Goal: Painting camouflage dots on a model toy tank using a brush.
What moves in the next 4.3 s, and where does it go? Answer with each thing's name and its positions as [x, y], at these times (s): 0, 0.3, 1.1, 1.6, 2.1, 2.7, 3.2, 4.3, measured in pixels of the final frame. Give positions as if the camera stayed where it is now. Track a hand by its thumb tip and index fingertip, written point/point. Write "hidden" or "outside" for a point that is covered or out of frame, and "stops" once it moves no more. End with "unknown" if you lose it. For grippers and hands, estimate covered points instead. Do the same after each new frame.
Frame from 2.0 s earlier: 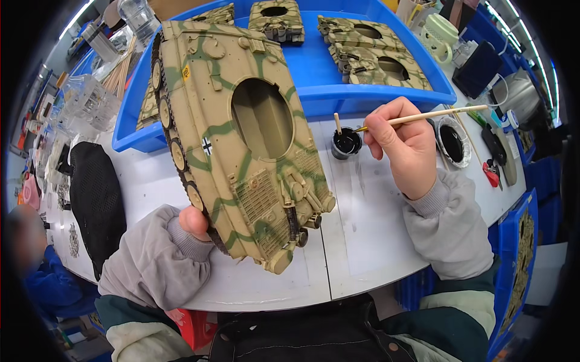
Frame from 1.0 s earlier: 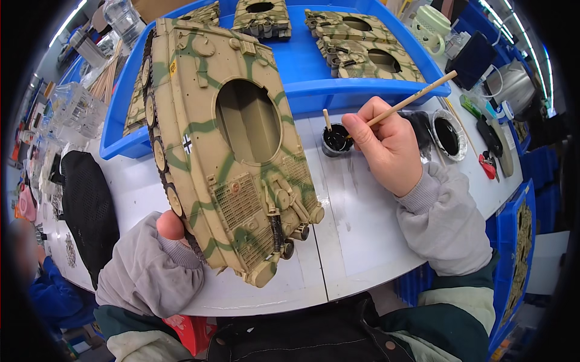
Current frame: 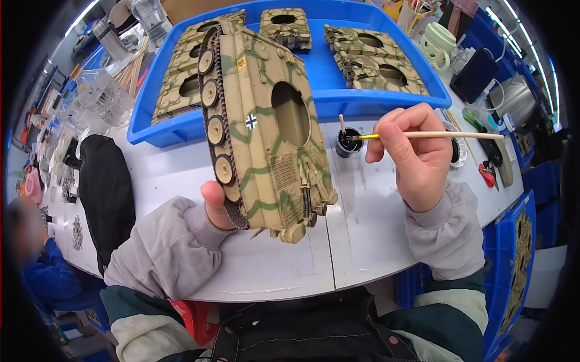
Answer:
wooden paintbrush: [426, 135] [432, 187] [420, 214] [415, 218] [416, 219] [415, 219] [413, 220] [406, 220]
left hand: [178, 189]/[265, 142] [204, 181]/[278, 131] [195, 179]/[281, 134] [196, 182]/[281, 133] unknown
right hand: [380, 130]/[386, 132] [371, 174]/[378, 180] [350, 191]/[361, 183] [338, 194]/[358, 186] [341, 194]/[358, 187] [340, 193]/[357, 189] [339, 192]/[357, 187] [338, 189]/[353, 186]

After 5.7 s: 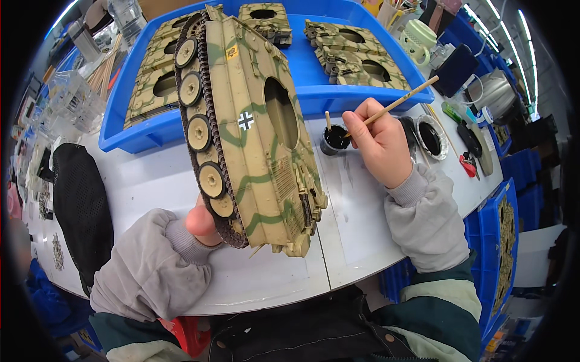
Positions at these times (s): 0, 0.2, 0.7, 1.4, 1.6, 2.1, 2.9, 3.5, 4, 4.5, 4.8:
wooden paintbrush: [391, 107] [390, 107] [420, 144] [415, 193] [413, 195] [412, 196] [412, 194] stops
right hand: [346, 116]/[358, 130] [344, 118]/[357, 129] [376, 131]/[374, 140] [343, 185]/[345, 182] [337, 186]/[343, 183] [329, 188]/[342, 186] [328, 189]/[339, 189] stops

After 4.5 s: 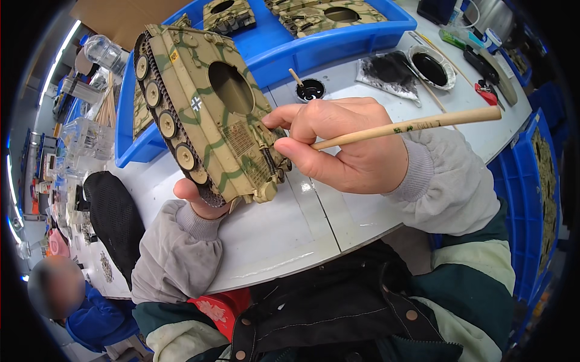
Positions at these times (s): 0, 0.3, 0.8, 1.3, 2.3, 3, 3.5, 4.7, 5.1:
camouflage model tank hull: [213, 110] [213, 110] [212, 110] [211, 110] [213, 109] [228, 218] [243, 223] [241, 235] [235, 236]
wooden paintbrush: [390, 129] [391, 128] [390, 124] [391, 126] [381, 87] [369, 40] [348, 48] [385, 91] [393, 125]
right hand: [288, 145]/[302, 145] [289, 146]/[303, 145] [288, 148]/[304, 145] [287, 148]/[303, 145] [295, 127]/[310, 129] [325, 46]/[330, 58] [311, 70]/[326, 81] [320, 104]/[325, 107] [304, 153]/[314, 139]

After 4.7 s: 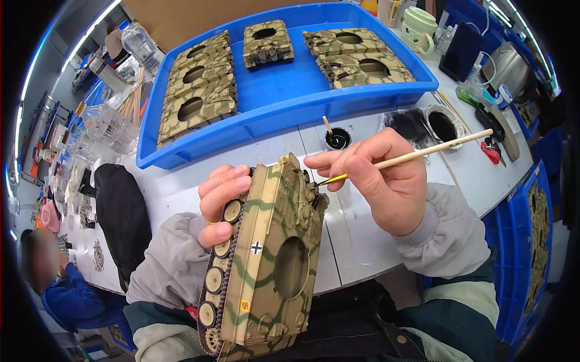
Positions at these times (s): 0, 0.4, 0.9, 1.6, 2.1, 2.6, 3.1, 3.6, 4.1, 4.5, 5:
wooden paintbrush: [404, 158] [406, 187] [406, 195] [409, 190] stops
left hand: [266, 230]/[227, 219] [258, 233]/[216, 210] [261, 233]/[215, 210] [262, 230]/[215, 210] [262, 232]/[215, 212] [269, 231]/[218, 214] [264, 229]/[218, 208] stops
right hand: [352, 161]/[354, 163] [334, 200]/[343, 189] [332, 201]/[336, 194] [334, 196]/[339, 186] [327, 198]/[341, 187] [328, 197]/[341, 188] [330, 198]/[340, 189] [332, 201]/[338, 193] [329, 203]/[342, 194] [327, 208]/[343, 198] [327, 207]/[343, 200]

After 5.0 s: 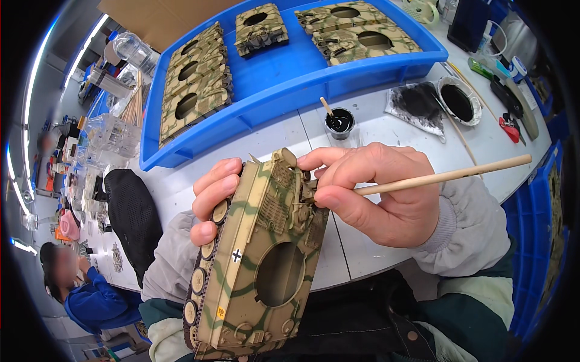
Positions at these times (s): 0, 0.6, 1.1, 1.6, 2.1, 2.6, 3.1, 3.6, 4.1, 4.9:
wooden paintbrush: [420, 180] [421, 178] [422, 170] [385, 75] [381, 77] [405, 78] [419, 151] [427, 172] stops
left hand: [258, 228]/[204, 211] [263, 227]/[208, 210] [261, 226]/[210, 208] [262, 229]/[211, 215] [268, 230]/[222, 220] [269, 225]/[219, 217] [264, 228]/[214, 214] [259, 228]/[208, 211] [259, 230]/[212, 210] unknown
right hand: [322, 204]/[341, 194] [324, 198]/[338, 191] [335, 184]/[338, 183] [342, 96]/[359, 108] [342, 99]/[359, 110] [350, 88]/[362, 106] [342, 164]/[343, 165] [332, 187]/[337, 176] [325, 185]/[339, 179] [325, 186]/[332, 171]

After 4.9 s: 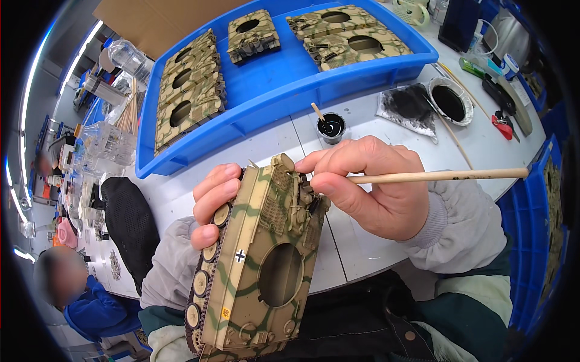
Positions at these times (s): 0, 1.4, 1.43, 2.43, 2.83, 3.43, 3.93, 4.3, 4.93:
wooden paintbrush: [417, 176] [418, 172] [417, 168] [413, 169] [412, 170] [407, 168] [410, 163] [409, 156] [399, 95]
right hand: [316, 190]/[322, 175] [321, 184]/[324, 176] [322, 183]/[325, 175] [335, 176]/[337, 163] [326, 182]/[336, 173] [326, 176]/[332, 170] [327, 169]/[327, 164] [333, 164]/[335, 166] [355, 89]/[356, 95]

